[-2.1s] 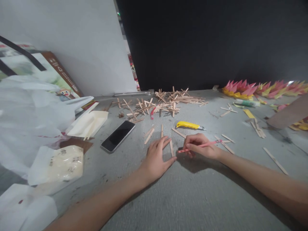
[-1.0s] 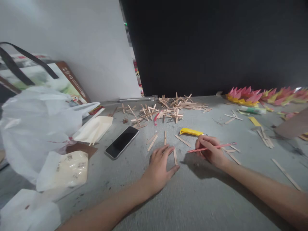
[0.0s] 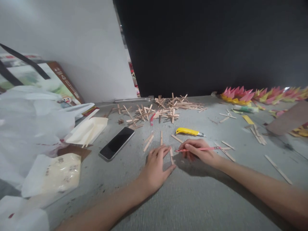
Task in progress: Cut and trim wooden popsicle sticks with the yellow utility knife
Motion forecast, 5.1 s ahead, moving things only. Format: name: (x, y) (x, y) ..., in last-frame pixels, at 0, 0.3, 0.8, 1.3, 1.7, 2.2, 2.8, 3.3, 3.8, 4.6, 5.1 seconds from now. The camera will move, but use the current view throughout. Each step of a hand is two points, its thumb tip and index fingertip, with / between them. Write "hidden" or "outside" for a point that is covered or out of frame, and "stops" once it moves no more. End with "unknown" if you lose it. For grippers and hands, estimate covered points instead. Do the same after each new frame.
pink pencil: (198, 150) (195, 154) (195, 155) (195, 155) (194, 155) (194, 155) (194, 156) (194, 155) (195, 156) (195, 155) (199, 151)
left hand: (173, 166)/(170, 149) (173, 166)/(170, 148) (174, 167)/(170, 149) (174, 167)/(171, 149) (174, 168)/(170, 149) (173, 168)/(170, 149) (174, 167)/(170, 148) (171, 163)/(170, 148) (172, 165)/(170, 148) (172, 164)/(171, 148) (170, 160)/(174, 157)
right hand: (184, 146)/(181, 152) (181, 154)/(181, 158) (181, 155)/(182, 159) (181, 155)/(181, 160) (181, 156)/(182, 160) (181, 156)/(182, 160) (180, 157)/(183, 161) (180, 156)/(184, 161) (180, 157)/(184, 161) (180, 156)/(184, 160) (185, 148)/(187, 153)

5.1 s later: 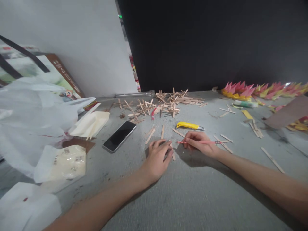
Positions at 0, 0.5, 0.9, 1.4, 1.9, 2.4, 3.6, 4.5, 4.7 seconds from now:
pink pencil: (199, 142) (201, 141) (196, 145) (196, 150) stops
wooden popsicle stick: (173, 152) (175, 144) (174, 144) (174, 143) stops
left hand: (171, 152)/(175, 149) (172, 158)/(179, 149) stops
right hand: (185, 140)/(187, 145) (185, 137)/(186, 141) (183, 142)/(179, 143) (179, 148)/(181, 150) (178, 146)/(180, 149) stops

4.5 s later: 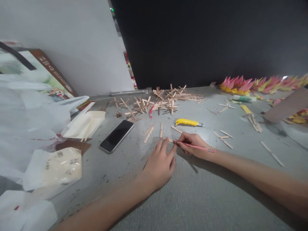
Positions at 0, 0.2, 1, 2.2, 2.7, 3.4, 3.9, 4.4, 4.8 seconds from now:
pink pencil: (194, 146) (194, 146) (194, 147) (199, 140) (198, 147) (196, 150) stops
wooden popsicle stick: (171, 141) (171, 141) (171, 140) (174, 147) stops
left hand: (173, 157)/(177, 146) (173, 158)/(177, 146) (173, 157)/(177, 145) (176, 160)/(179, 155) (173, 157)/(172, 141) stops
right hand: (177, 143)/(180, 146) (177, 143)/(180, 146) (177, 144)/(181, 146) (182, 136)/(184, 139) (181, 147)/(183, 149) (178, 151)/(182, 152) stops

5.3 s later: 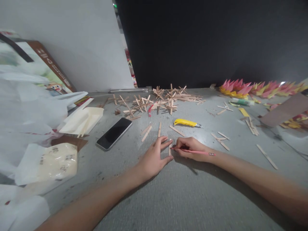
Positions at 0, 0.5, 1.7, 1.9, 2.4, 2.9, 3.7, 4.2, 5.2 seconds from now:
pink pencil: (193, 151) (194, 152) (193, 151) (197, 147) (190, 134) (198, 132) (217, 127) stops
yellow utility knife: (187, 123) (187, 123) (187, 123) (187, 123) (187, 123) (186, 124) (196, 140) (192, 141) (192, 141)
left hand: (172, 158)/(168, 140) (172, 157)/(168, 141) (171, 157)/(168, 140) (171, 158)/(168, 138) (173, 157)/(171, 139) (173, 154)/(172, 140) (165, 151)/(174, 146) stops
right hand: (176, 152)/(180, 152) (175, 153)/(180, 153) (176, 150)/(180, 151) (180, 140)/(181, 141) (190, 126)/(183, 124) (182, 126)/(183, 123) (186, 122)/(195, 136) (183, 124)/(191, 137) (183, 125)/(191, 137)

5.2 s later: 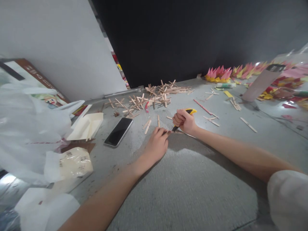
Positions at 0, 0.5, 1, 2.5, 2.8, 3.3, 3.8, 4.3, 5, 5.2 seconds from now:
yellow utility knife: (184, 119) (184, 118) (184, 119) (213, 124) (200, 128) (199, 131) (198, 135) (193, 131) (190, 136) (191, 138)
wooden popsicle stick: (170, 132) (170, 132) (170, 133) (183, 126) (175, 124) (174, 126) (172, 126) (168, 125) (170, 128) (171, 130)
left hand: (166, 138)/(174, 133) (165, 139)/(174, 133) (166, 139)/(174, 133) (167, 128)/(169, 123) (174, 128)/(170, 120) (179, 129)/(171, 121) (178, 129)/(170, 120) (173, 128)/(169, 120) (172, 132)/(173, 124) (173, 133)/(173, 125)
right hand: (176, 111)/(186, 121) (176, 111)/(185, 120) (175, 111)/(185, 121) (219, 117)/(204, 117) (203, 129)/(196, 124) (205, 135)/(196, 128) (201, 144)/(194, 132) (199, 137)/(192, 130) (193, 141)/(184, 132) (193, 143)/(183, 135)

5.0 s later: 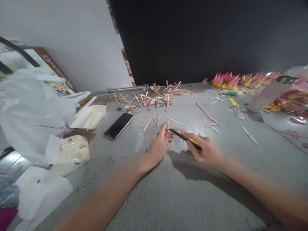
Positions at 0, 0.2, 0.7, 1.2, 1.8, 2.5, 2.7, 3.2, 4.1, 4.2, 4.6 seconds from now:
yellow utility knife: (186, 139) (187, 140) (183, 138) (180, 134) (178, 133) (175, 131) (175, 138) (176, 134) (176, 132) stops
right hand: (189, 144)/(181, 135) (188, 146)/(180, 137) (185, 141)/(177, 136) (182, 138)/(176, 137) (180, 137)/(176, 137) (178, 135)/(173, 134) (177, 141)/(171, 135) (178, 138)/(173, 135) (179, 136)/(174, 135) (180, 134)/(175, 134) (180, 133)/(174, 133)

